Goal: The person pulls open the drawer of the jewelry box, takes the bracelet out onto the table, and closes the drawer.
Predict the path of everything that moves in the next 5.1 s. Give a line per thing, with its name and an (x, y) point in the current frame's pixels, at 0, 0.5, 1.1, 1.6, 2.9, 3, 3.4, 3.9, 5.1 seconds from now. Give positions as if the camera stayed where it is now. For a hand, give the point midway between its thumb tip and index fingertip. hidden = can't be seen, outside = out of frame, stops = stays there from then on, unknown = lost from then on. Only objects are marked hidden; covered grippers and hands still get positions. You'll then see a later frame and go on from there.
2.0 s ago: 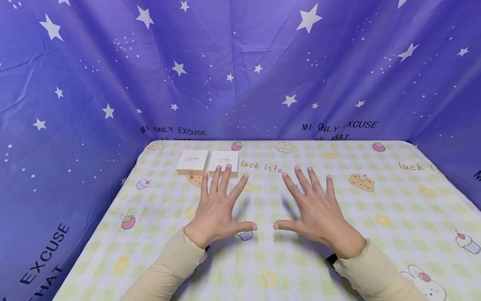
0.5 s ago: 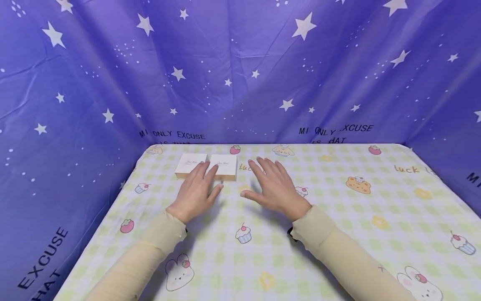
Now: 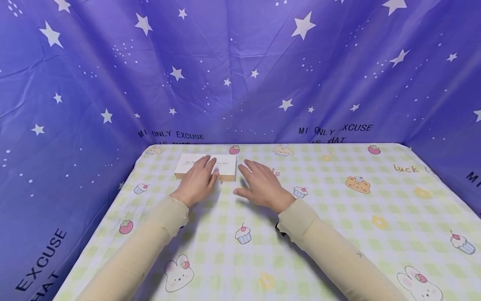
left hand: (222, 166) (224, 160) (222, 163) (223, 164) (227, 164) (228, 164) (229, 166) (231, 168) (233, 173)

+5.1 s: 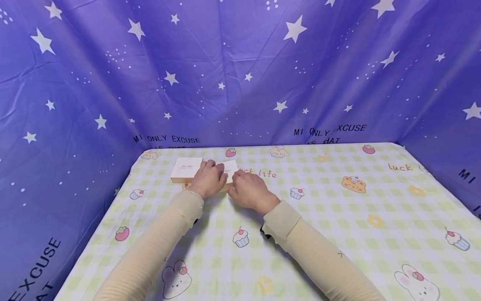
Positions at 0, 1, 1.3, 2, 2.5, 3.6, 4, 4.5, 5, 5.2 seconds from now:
white jewelry box with sliding drawer: (226, 174) (229, 176) (230, 176) (231, 178) (232, 178) (233, 179) (233, 180) (233, 182) stops
left hand: (229, 176) (232, 180) (232, 180) (232, 184) (232, 185) (231, 182) (230, 180) (230, 188) stops
right hand: (238, 187) (242, 189) (242, 189) (244, 189) (245, 188) (248, 188) (248, 187) (249, 189) stops

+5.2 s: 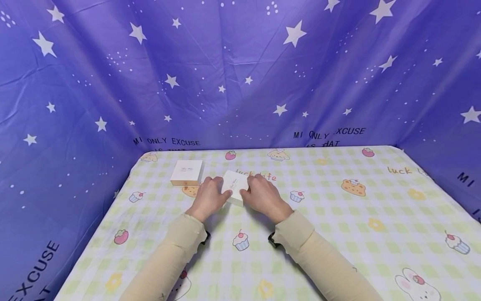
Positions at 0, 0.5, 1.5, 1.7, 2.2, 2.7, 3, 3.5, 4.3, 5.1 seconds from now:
right hand: (251, 192) (253, 192) (256, 191) (256, 191) (256, 190) (262, 183) (260, 185) (259, 189) stops

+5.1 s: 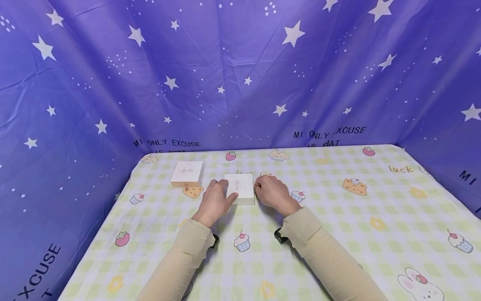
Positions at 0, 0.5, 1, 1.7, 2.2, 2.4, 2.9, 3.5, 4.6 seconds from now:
right hand: (261, 191) (261, 190) (264, 190) (269, 191) (270, 191) (271, 191) (272, 191) (274, 191) (277, 191)

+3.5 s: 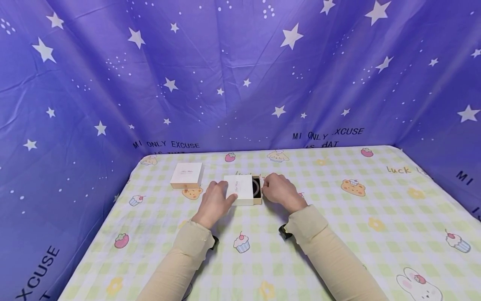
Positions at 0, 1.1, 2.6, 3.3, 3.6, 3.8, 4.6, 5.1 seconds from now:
right hand: (273, 192) (276, 192) (282, 191) (285, 191) (285, 190) (286, 190) stops

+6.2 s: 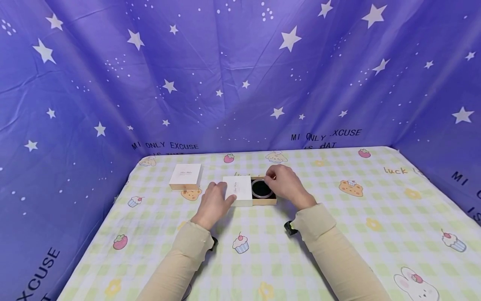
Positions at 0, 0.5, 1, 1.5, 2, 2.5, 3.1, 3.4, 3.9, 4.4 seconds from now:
right hand: (272, 178) (265, 182) (262, 186) stops

